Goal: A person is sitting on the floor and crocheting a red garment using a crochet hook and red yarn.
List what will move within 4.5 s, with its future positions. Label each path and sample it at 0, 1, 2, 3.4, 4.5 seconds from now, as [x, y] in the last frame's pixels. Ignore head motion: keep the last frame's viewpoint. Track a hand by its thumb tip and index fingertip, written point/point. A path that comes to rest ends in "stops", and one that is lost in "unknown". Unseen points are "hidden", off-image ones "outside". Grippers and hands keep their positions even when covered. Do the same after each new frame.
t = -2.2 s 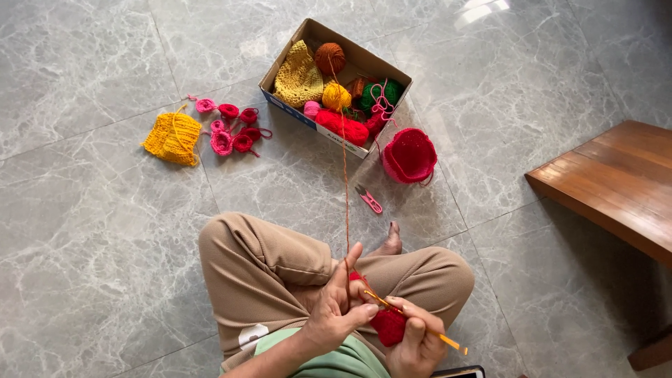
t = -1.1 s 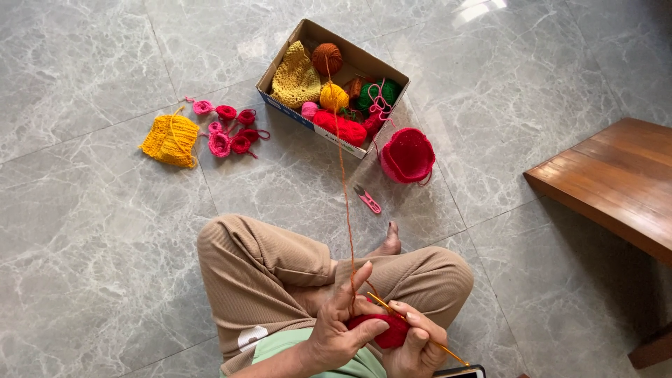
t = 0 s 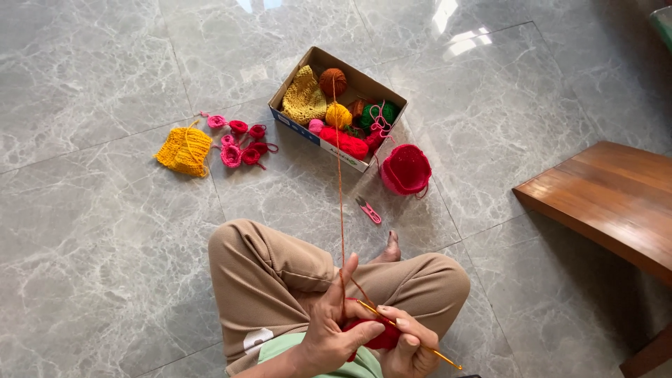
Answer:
gold crochet hook: [408, 334] [413, 327] [373, 324] [396, 346] [395, 322]
red crocheted piece: [373, 334] [347, 339] [348, 334] [340, 346] [358, 333]
left hand: [375, 327]/[354, 258] [350, 331]/[353, 256] [359, 326]/[348, 259] [344, 337]/[362, 265] [365, 331]/[361, 268]
right hand: [409, 343]/[401, 326] [421, 332]/[406, 323] [366, 327]/[366, 319] [415, 362]/[398, 346] [399, 327]/[385, 317]

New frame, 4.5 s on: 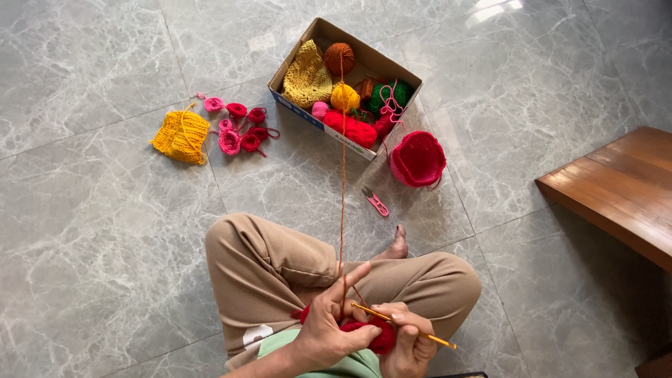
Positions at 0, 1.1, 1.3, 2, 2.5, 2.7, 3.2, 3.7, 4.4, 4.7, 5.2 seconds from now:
gold crochet hook: [404, 325] [400, 306] [404, 310] [412, 314] [402, 339] [384, 336] [411, 351] [428, 341] [414, 323] [397, 327] [423, 342]
red crocheted piece: [365, 335] [356, 331] [353, 328] [348, 326] [346, 319] [347, 316] [355, 334] [363, 326] [376, 328] [362, 318] [359, 330]
left hand: [373, 334]/[369, 266] [353, 333]/[371, 281] [349, 335]/[376, 289] [349, 333]/[374, 303] [352, 322]/[376, 298] [366, 322]/[375, 275] [362, 327]/[376, 285] [365, 325]/[378, 299] [378, 330]/[378, 266] [378, 324]/[373, 267] [364, 329]/[373, 263]
right hand: [409, 331]/[394, 319] [414, 301]/[398, 303] [417, 307]/[401, 307] [419, 315]/[405, 310] [390, 333]/[387, 324] [372, 337]/[379, 328] [431, 370]/[415, 349] [434, 352]/[420, 334] [423, 331]/[407, 317] [385, 322]/[384, 317] [427, 350]/[412, 332]

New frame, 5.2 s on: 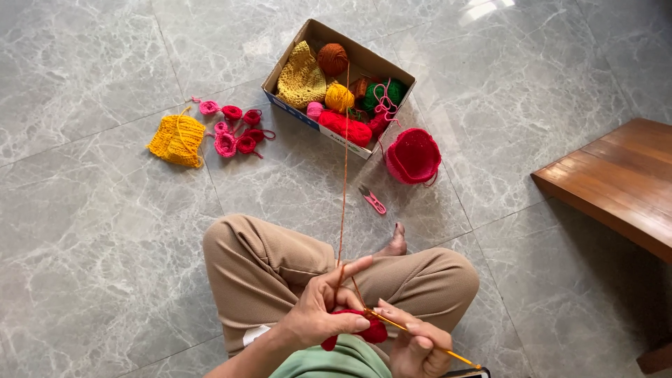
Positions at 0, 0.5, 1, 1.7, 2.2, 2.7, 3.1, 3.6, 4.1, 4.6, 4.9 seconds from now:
gold crochet hook: [422, 338] [395, 328] [417, 330] [411, 305] [410, 313] [414, 309] [422, 320] [384, 331] [432, 335] [412, 318] [404, 327]
red crocheted piece: [358, 328] [357, 320] [342, 345] [375, 323] [375, 334] [371, 333] [368, 327] [355, 337] [367, 343] [373, 334] [363, 332]
left hand: [364, 327]/[371, 261] [376, 326]/[369, 263] [342, 341]/[378, 290] [374, 324]/[368, 254] [373, 332]/[378, 271] [359, 331]/[378, 282] [359, 322]/[379, 289] [368, 325]/[372, 267] [366, 331]/[379, 308] [371, 338]/[351, 242] [376, 315]/[356, 250]
right hand: [426, 347]/[411, 329] [383, 321]/[381, 314] [430, 337]/[412, 325] [418, 307]/[404, 301] [420, 321]/[408, 311] [427, 309]/[410, 307] [428, 323]/[417, 316] [374, 335]/[380, 329] [444, 337]/[426, 330] [424, 321]/[406, 315] [402, 331]/[394, 317]

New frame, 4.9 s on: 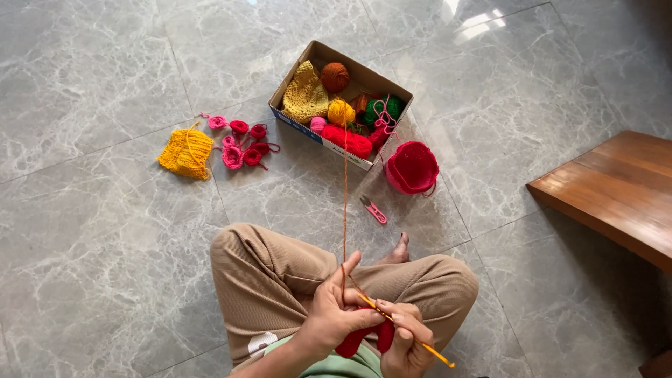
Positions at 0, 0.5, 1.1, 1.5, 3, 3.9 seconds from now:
gold crochet hook: [405, 330] [400, 310] [407, 333] [411, 320] [402, 305] [404, 310]
red crocheted piece: [365, 335] [366, 327] [351, 333] [348, 335] [370, 325] [366, 340]
left hand: [377, 319]/[357, 256] [370, 313]/[357, 262] [352, 323]/[350, 253] [352, 324]/[358, 263] [358, 323]/[354, 261] [357, 336]/[361, 267]
right hand: [403, 333]/[395, 319] [392, 311]/[386, 304] [406, 340]/[395, 326] [421, 325]/[405, 319] [410, 307]/[399, 301] [418, 310]/[404, 306]

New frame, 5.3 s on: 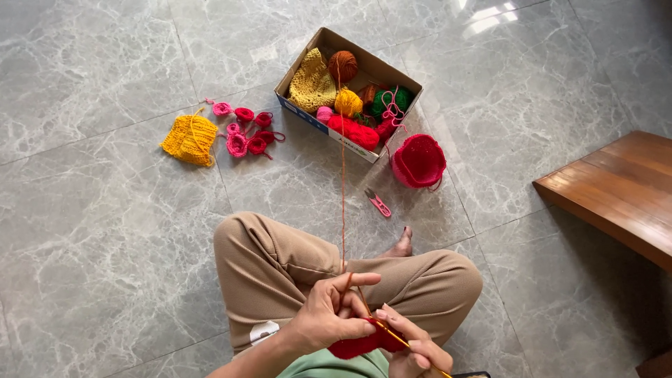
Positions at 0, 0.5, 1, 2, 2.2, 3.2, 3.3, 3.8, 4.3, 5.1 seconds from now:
gold crochet hook: [411, 348] [408, 335] [409, 331] [426, 333] [408, 333] [416, 328] [418, 323] [413, 306] [409, 311] [410, 312]
red crocheted piece: [369, 338] [373, 340] [371, 335] [362, 339] [372, 336] [346, 344] [357, 338] [374, 322] [373, 327] [358, 343]
left hand: [367, 330]/[379, 281] [379, 330]/[384, 281] [384, 323]/[369, 264] [368, 325]/[373, 270] [378, 324]/[368, 265] [348, 336]/[380, 299] [366, 334]/[383, 286] [363, 320]/[366, 265] [372, 325]/[352, 252] [364, 345]/[372, 279]
right hand: [430, 365]/[415, 348] [416, 344]/[406, 329] [403, 330]/[398, 322] [433, 341]/[420, 326] [402, 332]/[395, 321] [435, 331]/[418, 325] [433, 327]/[415, 320] [422, 306]/[409, 302] [417, 315]/[405, 310] [424, 309]/[408, 311]

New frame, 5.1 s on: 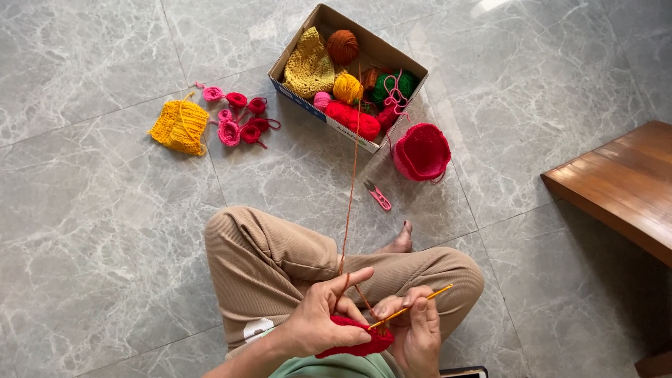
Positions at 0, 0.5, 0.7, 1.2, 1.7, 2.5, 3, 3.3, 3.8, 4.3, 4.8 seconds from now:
gold crochet hook: [411, 306] [405, 344] [384, 328] [431, 339] [406, 330] [431, 345] [410, 333] [397, 327] [430, 343] [411, 315] [418, 313]
red crocheted piece: [357, 337] [357, 318] [356, 322] [363, 337] [371, 326] [357, 334] [371, 331] [363, 329] [358, 334] [351, 343] [361, 332]
left hand: [363, 339]/[372, 272] [358, 318]/[364, 267] [373, 326]/[369, 265] [363, 329]/[377, 277] [378, 326]/[374, 264] [364, 333]/[383, 285] [381, 331]/[386, 273] [382, 324]/[375, 261] [364, 328]/[382, 279] [353, 335]/[383, 301] [367, 326]/[385, 285]
right hand: [425, 303]/[409, 305] [393, 337]/[393, 324] [375, 335]/[380, 325] [445, 347]/[427, 333] [398, 329]/[395, 321] [428, 348]/[415, 334] [410, 334]/[404, 321] [391, 329]/[393, 320] [440, 356]/[424, 338] [430, 312]/[413, 313] [434, 316]/[415, 311]

